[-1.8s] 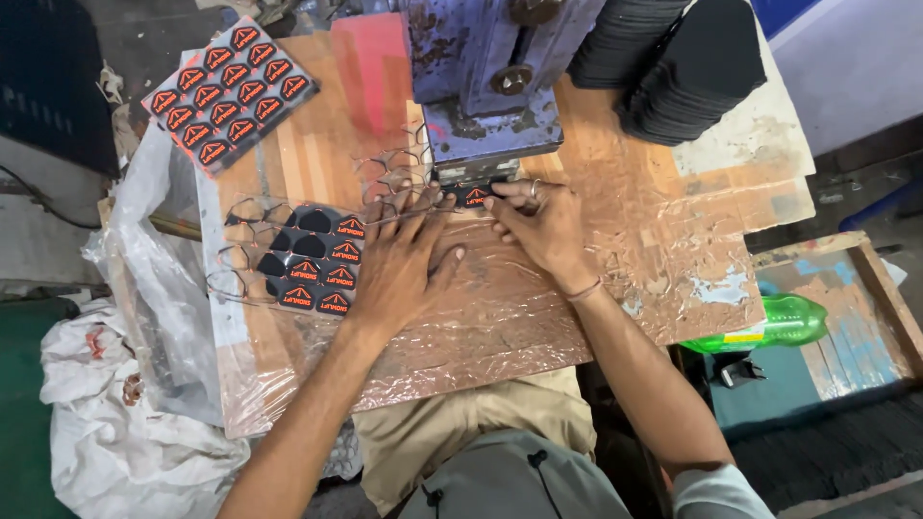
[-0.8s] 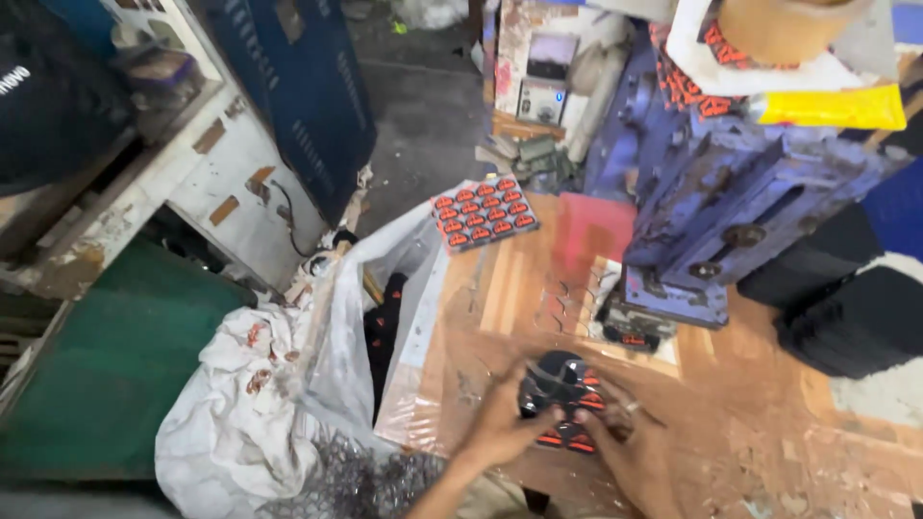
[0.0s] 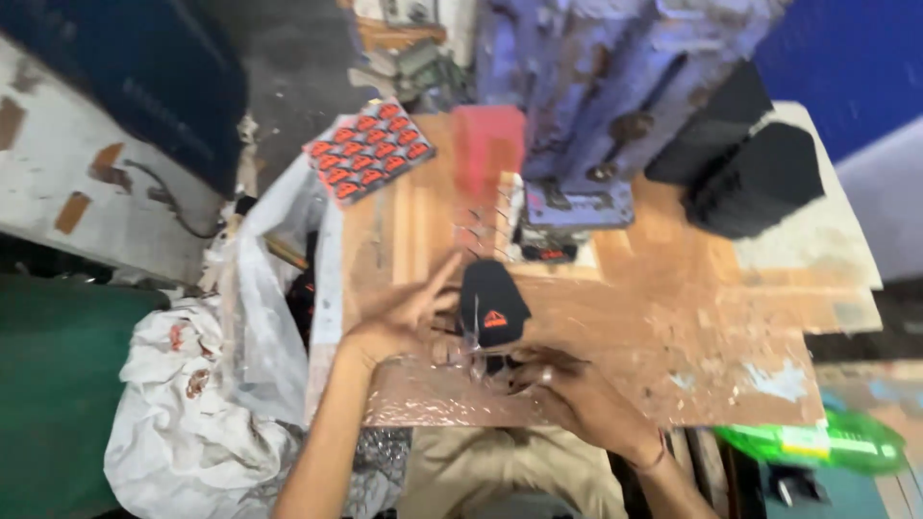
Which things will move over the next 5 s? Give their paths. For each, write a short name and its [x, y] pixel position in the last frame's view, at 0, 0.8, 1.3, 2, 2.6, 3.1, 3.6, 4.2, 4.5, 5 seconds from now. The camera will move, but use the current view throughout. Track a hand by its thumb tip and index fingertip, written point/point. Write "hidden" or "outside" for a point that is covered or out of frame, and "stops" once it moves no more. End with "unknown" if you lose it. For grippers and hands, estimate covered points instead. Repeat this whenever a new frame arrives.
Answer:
clear sheet with several orange logos: [483, 358] [667, 299] [697, 287] [697, 287] [697, 287] [697, 287] [705, 329] [510, 204] [510, 202] [495, 195]
clear sheet with few orange logos: [487, 231] [487, 231] [504, 229] [368, 258] [346, 267] stops
black fabric piece: [548, 248] [548, 248] [548, 233] [398, 248] [380, 246] stops
black fabric piece: hidden hidden [775, 139] [637, 192] [541, 229] stops
left hand: [457, 356]/[460, 255] [443, 272]/[411, 224] [507, 261]/[529, 241] [390, 305]/[388, 276] [521, 270]/[515, 219] [521, 271]/[517, 228] [519, 275]/[519, 233] [519, 277]/[519, 233] [522, 277]/[520, 229] [526, 274]/[520, 225]
right hand: [532, 385]/[521, 373] [714, 306]/[720, 292] [776, 202]/[818, 155] [763, 242]/[761, 234] [549, 283]/[563, 229] [582, 276]/[592, 251] [751, 350]/[745, 333] [582, 217]/[580, 209] [586, 217]/[588, 210] [588, 224]/[584, 215]

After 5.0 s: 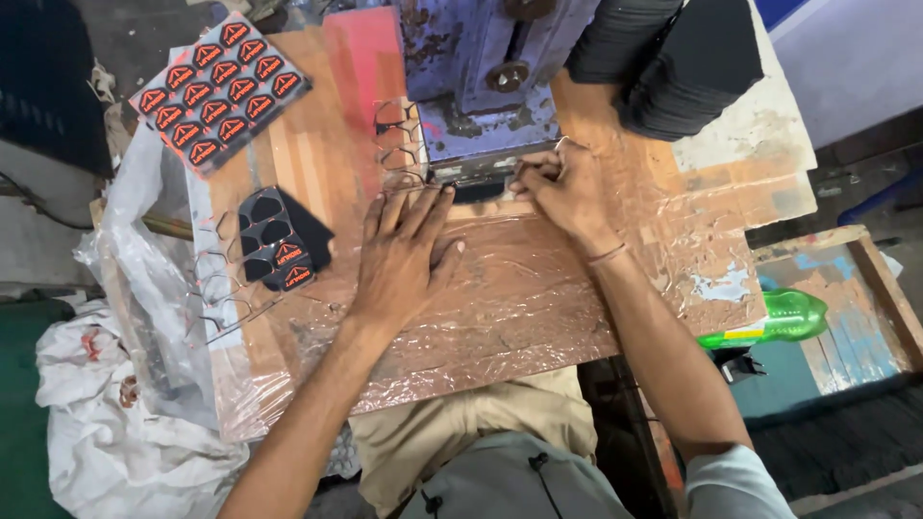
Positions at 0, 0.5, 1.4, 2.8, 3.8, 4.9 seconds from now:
clear sheet with several orange logos: [415, 150] [410, 147] [410, 153] [384, 153] [288, 266] [263, 263]
clear sheet with few orange logos: [248, 268] [248, 268] [400, 306] [605, 238] [656, 237] [642, 233]
black fabric piece: [283, 236] [283, 236] [427, 272] hidden hidden hidden
black fabric piece: [476, 189] [476, 189] [476, 189] [476, 189] [294, 277] [275, 282]
black fabric piece: hidden hidden hidden hidden [553, 203] [469, 180]
left hand: [460, 244]/[444, 188] [460, 246]/[444, 187] [411, 264]/[402, 253] [394, 219]/[347, 166] [287, 316]/[188, 218] [458, 242]/[442, 185]
right hand: [524, 170]/[519, 161] [523, 171]/[524, 160] [442, 285]/[437, 255] [675, 230]/[671, 210] [617, 251]/[614, 229] [633, 255]/[664, 219]

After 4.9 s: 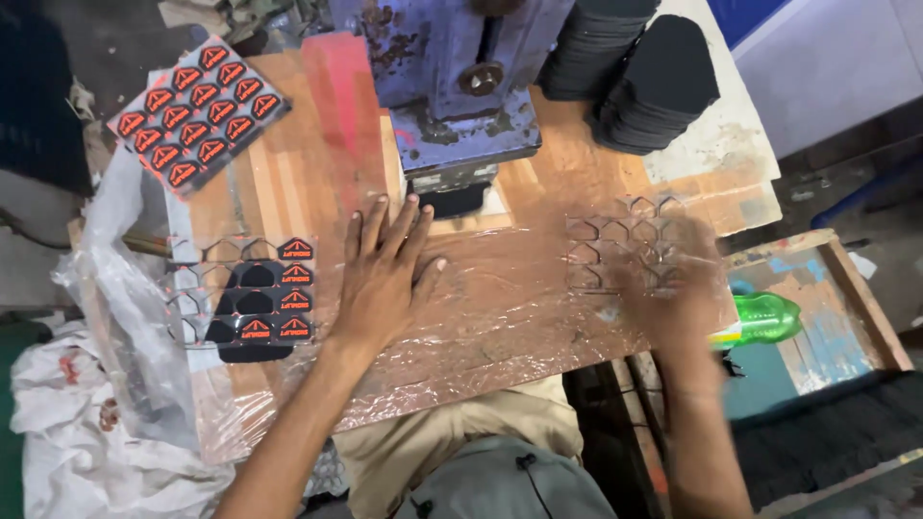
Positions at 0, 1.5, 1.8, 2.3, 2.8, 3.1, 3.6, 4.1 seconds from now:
clear sheet with few orange logos: [623, 248] [391, 188] [386, 188] [374, 179] stops
left hand: [443, 262]/[426, 207] [457, 268]/[438, 207] [458, 269]/[432, 207] [458, 268]/[429, 202] [457, 269]/[428, 200] [457, 268]/[426, 200] [458, 268]/[427, 200] [362, 296]/[318, 225]
right hand: [616, 270]/[644, 233] [466, 188]/[471, 195] [463, 194]/[472, 201] [479, 244]/[483, 208] [474, 248]/[478, 198] [474, 248]/[477, 198] [473, 248]/[478, 197] [519, 283]/[516, 242]

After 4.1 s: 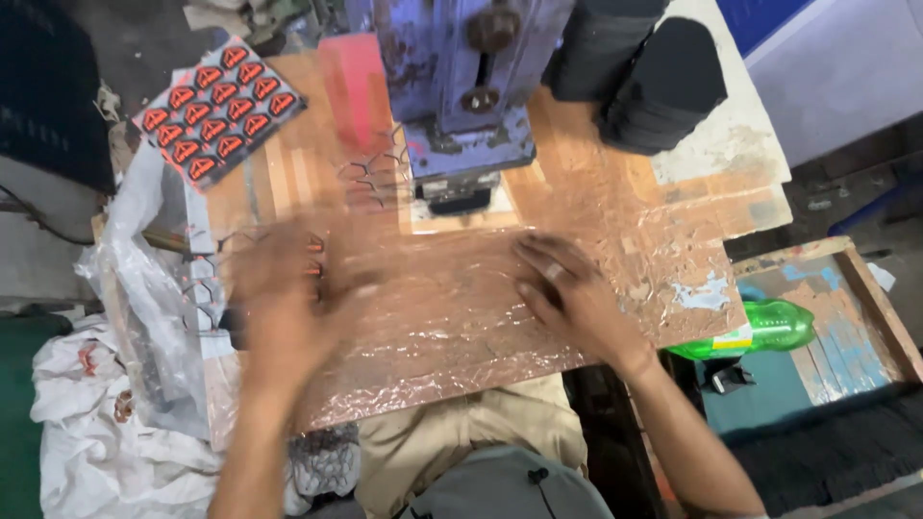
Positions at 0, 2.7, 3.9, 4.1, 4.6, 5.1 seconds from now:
clear sheet with several orange logos: [252, 285] [252, 285] [252, 285] [252, 285] [252, 285] [636, 332]
clear sheet with few orange logos: [381, 173] [412, 184] [242, 320] stops
black fabric piece: [459, 199] [479, 194] [286, 300] stops
black fabric piece: hidden hidden [457, 237] [451, 221] stops
left hand: [369, 295]/[330, 226] [438, 238]/[450, 220] [413, 299]/[388, 243] [439, 280]/[418, 222] [442, 281]/[427, 231] [443, 288]/[432, 238]

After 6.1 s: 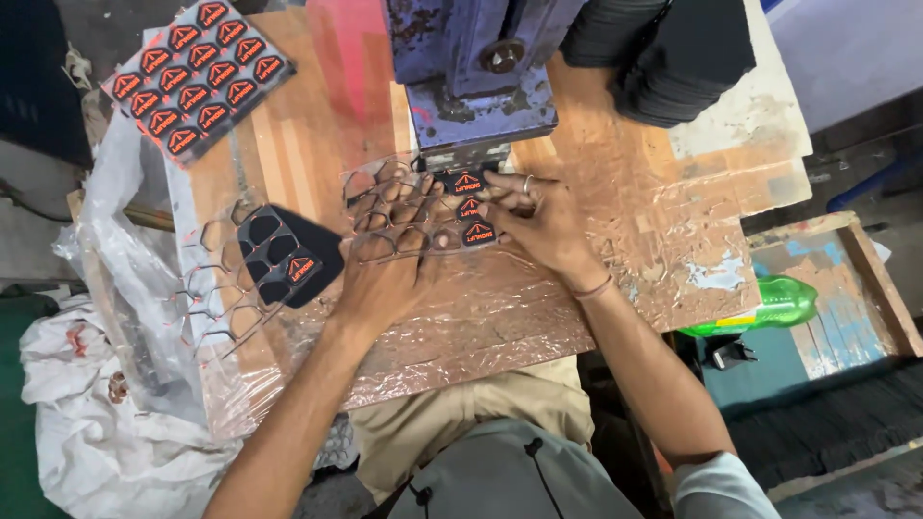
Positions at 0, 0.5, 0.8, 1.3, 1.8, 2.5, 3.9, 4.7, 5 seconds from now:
clear sheet with several orange logos: [421, 211] [423, 205] [408, 207] [408, 207] [408, 207] [408, 207] [351, 272] [254, 280] [254, 280]
clear sheet with few orange logos: [242, 277] [242, 277] [257, 282] [353, 316] [457, 435] hidden hidden hidden hidden
full sheet of orange logos: [198, 78] [198, 78] [198, 78] [198, 78] [198, 78] [144, 81] [655, 230] stops
black fabric piece: [288, 255] [288, 255] [293, 263] [379, 290] [391, 294] hidden hidden hidden hidden
black fabric piece: [461, 182] [461, 182] [461, 182] [461, 182] [461, 182] [461, 182] [343, 208] [275, 203] [275, 203]
black fabric piece: hidden hidden hidden hidden hidden hidden [667, 13] [458, 182] [462, 174]
left hand: [439, 241]/[434, 186] [433, 240]/[427, 192] [262, 239]/[230, 199] [352, 279]/[349, 279] [396, 283]/[385, 266] [233, 152]/[154, 95] [353, 243]/[320, 183] [418, 224]/[376, 152] [449, 234]/[430, 171]
right hand: [486, 210]/[485, 174] [494, 225]/[490, 193] [552, 285]/[546, 263] [389, 297]/[386, 275] [460, 449]/[454, 439] [540, 282]/[544, 270] [670, 82]/[678, 39] [476, 270]/[485, 194] [485, 232]/[489, 170]

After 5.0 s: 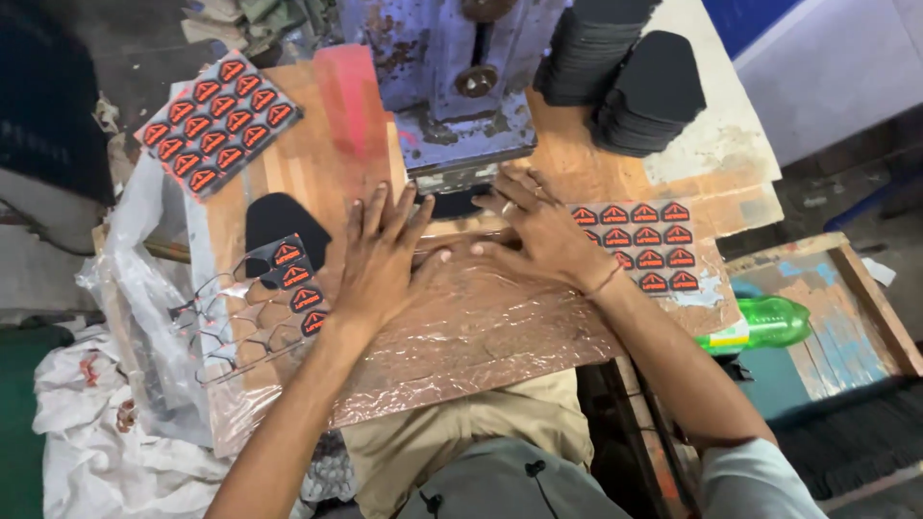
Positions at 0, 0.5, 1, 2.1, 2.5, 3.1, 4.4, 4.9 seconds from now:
clear sheet with several orange logos: [260, 307] [260, 307] [260, 307] [260, 307] [260, 307] [374, 373] [584, 212] [631, 247]
full sheet of orange logos: [635, 247] [681, 257] [507, 217] [506, 205] stops
black fabric piece: [284, 238] [284, 238] [284, 238] [284, 238] [297, 239] [392, 276] hidden hidden
black fabric piece: [456, 202] [445, 195] [445, 195] [445, 195] [445, 195] [445, 195] [445, 195] [437, 187]
left hand: [446, 259]/[427, 201] [447, 260]/[428, 204] [435, 258]/[428, 208] [451, 265]/[438, 213] [342, 246]/[289, 192] [401, 305]/[398, 266] [305, 249]/[282, 224] [454, 197]/[400, 137]
right hand: [479, 255]/[482, 198] [703, 267]/[753, 256] [542, 217]/[542, 181] [541, 197]/[539, 171] [569, 223]/[575, 180] [435, 306]/[429, 280] [636, 199]/[646, 186] [694, 199]/[699, 184]

